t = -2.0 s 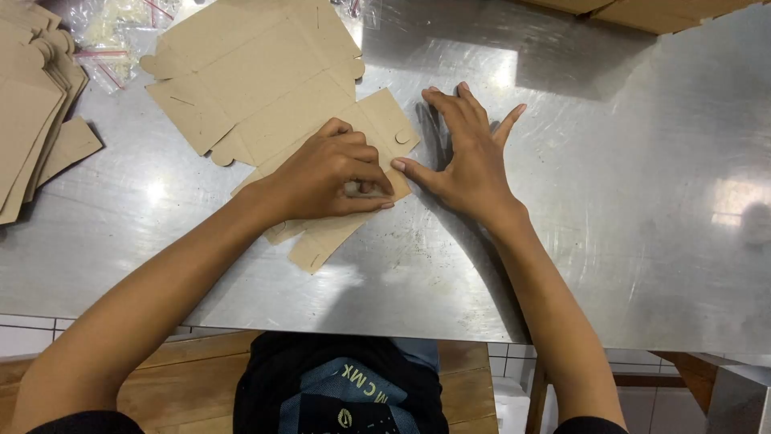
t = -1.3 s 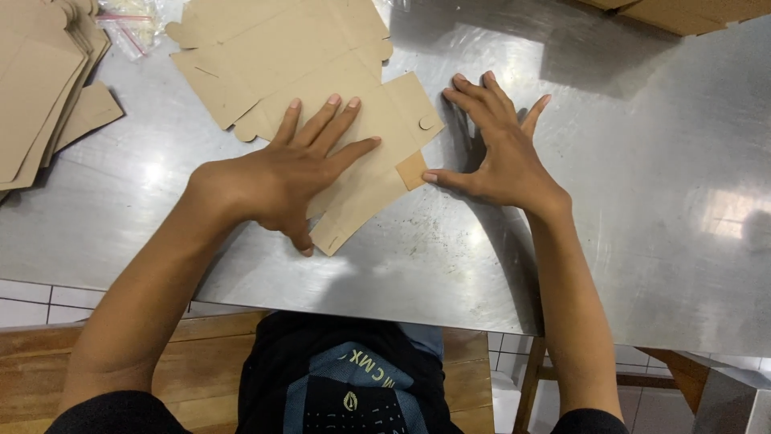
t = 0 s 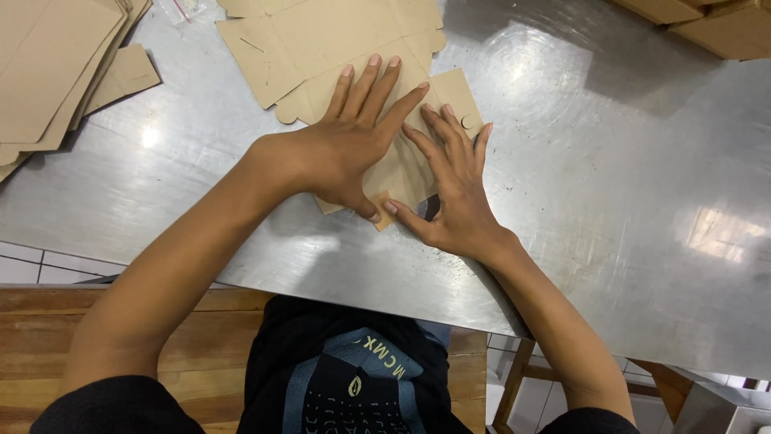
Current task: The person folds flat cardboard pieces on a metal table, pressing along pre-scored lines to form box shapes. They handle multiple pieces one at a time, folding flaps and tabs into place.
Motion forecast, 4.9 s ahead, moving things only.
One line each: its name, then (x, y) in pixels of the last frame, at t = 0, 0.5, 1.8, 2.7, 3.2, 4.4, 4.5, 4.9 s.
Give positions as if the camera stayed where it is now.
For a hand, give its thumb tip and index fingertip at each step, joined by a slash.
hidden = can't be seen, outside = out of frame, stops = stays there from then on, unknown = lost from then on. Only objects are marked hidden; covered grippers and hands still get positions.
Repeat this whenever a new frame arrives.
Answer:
flat brown cardboard box blank: (355, 78) (355, 78) (356, 78) (357, 77) (355, 76) (371, 84) (369, 83) (366, 78)
left hand: (380, 228)/(425, 87) (385, 233)/(422, 87) (371, 224)/(417, 83) (372, 220)/(418, 91) (360, 207)/(413, 86) (371, 194)/(346, 203) (369, 190)/(348, 198) (389, 185)/(372, 160)
right hand: (383, 204)/(403, 126) (383, 204)/(403, 126) (384, 203)/(402, 129) (384, 203)/(404, 129) (415, 182)/(418, 129) (480, 133)/(500, 137) (475, 131)/(497, 135) (441, 158)/(462, 139)

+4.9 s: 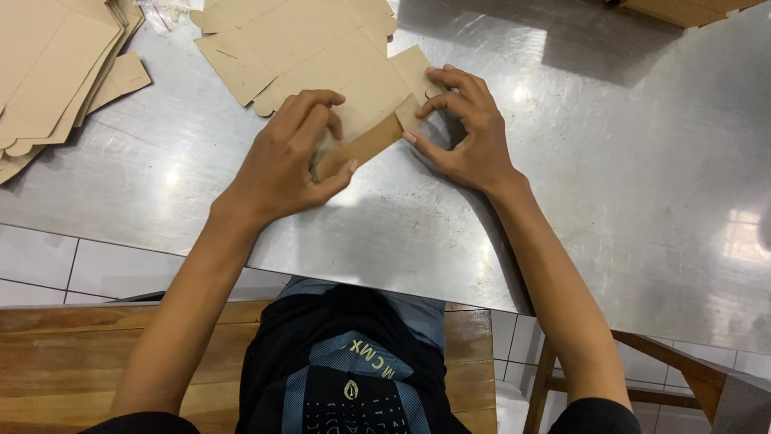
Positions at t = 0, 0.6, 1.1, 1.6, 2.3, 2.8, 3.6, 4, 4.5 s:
flat brown cardboard box blank: (323, 63) (325, 66) (317, 65) (315, 63) (314, 60) (313, 62) stops
left hand: (355, 160)/(335, 136) (404, 159)/(400, 130) (396, 159)/(394, 132) (395, 140)/(391, 132) (396, 139)/(392, 131) (389, 136)/(390, 131) (323, 188)/(361, 72) (332, 176)/(357, 66) (321, 153)/(351, 60)
right hand: (404, 135)/(421, 115) (420, 120)/(418, 119) (421, 123)/(430, 67) (412, 117)/(431, 65) (410, 115)/(429, 62) (416, 121)/(425, 61) (335, 195)/(338, 123) (333, 162)/(331, 132) (330, 154)/(326, 124)

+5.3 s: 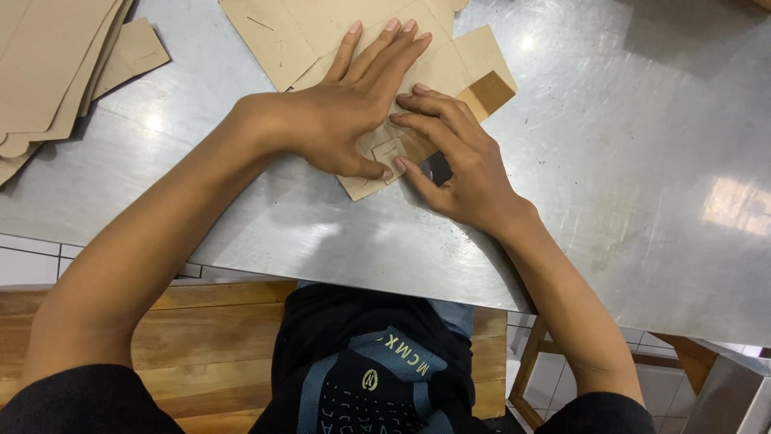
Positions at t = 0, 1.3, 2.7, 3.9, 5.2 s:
flat brown cardboard box blank: (367, 48) (375, 49) (398, 90) (392, 89) (370, 109)
left hand: (395, 180)/(428, 40) (384, 156)/(427, 46) (417, 220)/(450, 190) (468, 151)/(460, 20) (447, 162)/(447, 15)
right hand: (393, 158)/(394, 118) (395, 161)/(395, 122) (542, 105)/(539, 83) (515, 110)/(531, 53) (463, 121)/(521, 27)

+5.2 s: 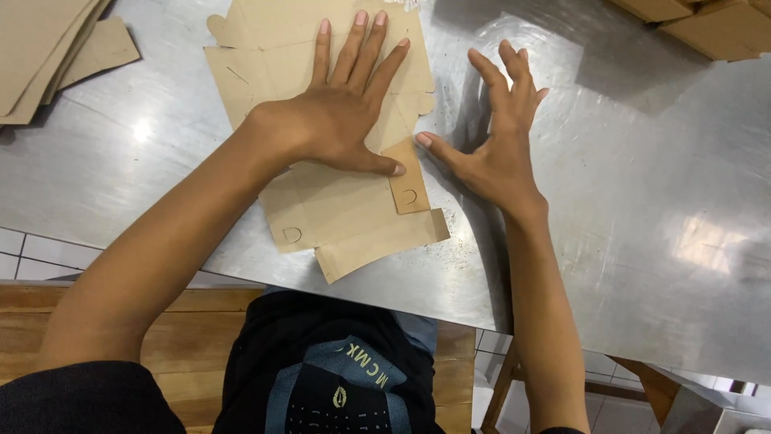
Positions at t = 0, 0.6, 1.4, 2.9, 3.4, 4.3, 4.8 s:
left hand: (404, 175)/(406, 40) (402, 177)/(407, 42) (401, 183)/(407, 43) (404, 200)/(409, 45) stops
right hand: (419, 137)/(470, 56) (410, 170)/(466, 60) (420, 213)/(465, 76) (414, 182)/(451, 80) (422, 208)/(443, 98) (406, 137)/(436, 63) (410, 181)/(449, 71)

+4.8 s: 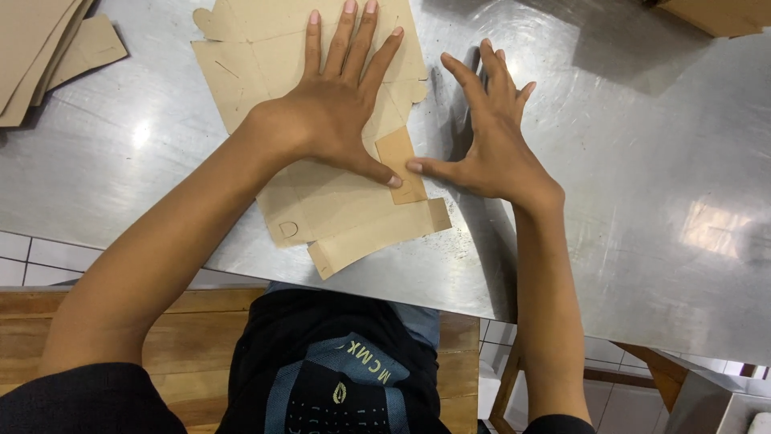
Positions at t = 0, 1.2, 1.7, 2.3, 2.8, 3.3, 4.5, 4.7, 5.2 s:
left hand: (399, 190)/(402, 29) (400, 191)/(402, 29) (399, 192)/(401, 27) (398, 193)/(401, 26) (403, 190)/(405, 27) (292, 226)/(262, 155) (315, 222)/(323, 186) (294, 181)/(296, 145) (302, 173)/(282, 93)
right hand: (406, 170)/(442, 56) (405, 150)/(453, 51) (400, 128)/(442, 51) (422, 201)/(460, 71) (413, 186)/(450, 63) (403, 121)/(434, 65) (343, 195)/(319, 176) stops

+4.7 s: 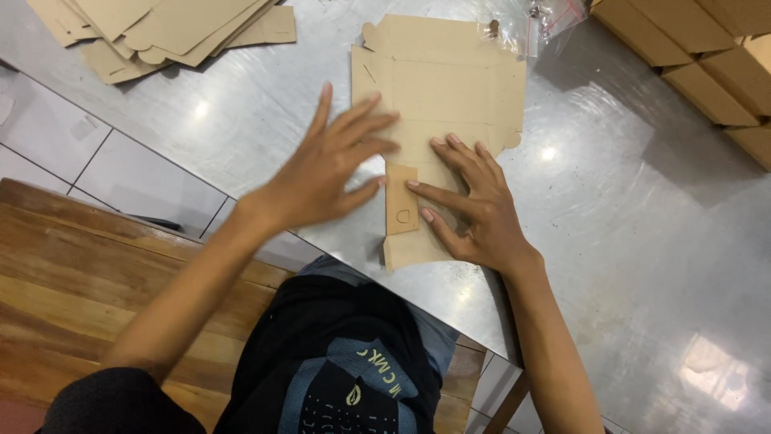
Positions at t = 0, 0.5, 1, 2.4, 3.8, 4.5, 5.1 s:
left hand: (388, 182)/(401, 154) (397, 178)/(406, 109) (397, 230)/(410, 102) (399, 165)/(413, 101) (400, 239)/(417, 105) (398, 196)/(417, 104) (390, 159)/(411, 112)

